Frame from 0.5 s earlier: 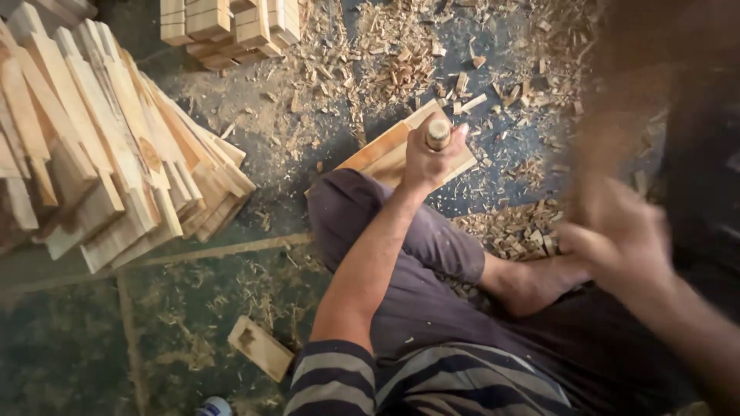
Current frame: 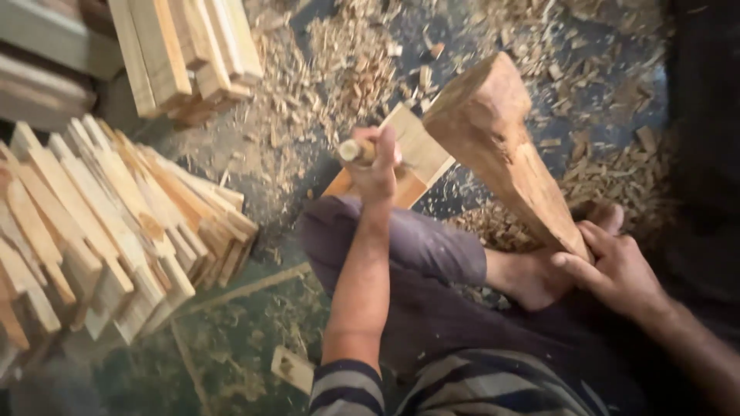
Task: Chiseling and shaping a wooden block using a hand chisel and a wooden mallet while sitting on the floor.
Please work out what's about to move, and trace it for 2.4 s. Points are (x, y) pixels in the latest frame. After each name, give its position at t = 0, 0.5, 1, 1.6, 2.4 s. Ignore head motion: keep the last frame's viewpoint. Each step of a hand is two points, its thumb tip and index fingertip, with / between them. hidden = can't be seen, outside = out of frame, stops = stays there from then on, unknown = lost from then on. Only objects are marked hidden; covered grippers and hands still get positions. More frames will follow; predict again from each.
wooden mallet: (509, 156) (428, 154) (482, 113) (418, 102) (408, 122)
wood-handled chisel: (368, 153) (358, 145) (349, 138) (386, 141) hidden
left hand: (385, 131)/(376, 136) (422, 157)/(417, 148) (365, 104)/(360, 112) (403, 117)/(397, 118) (362, 118)/(363, 119)
right hand: (557, 257)/(569, 239) (525, 250)/(553, 199) (549, 230)/(568, 204) (497, 218)/(526, 180) (475, 200)/(508, 181)

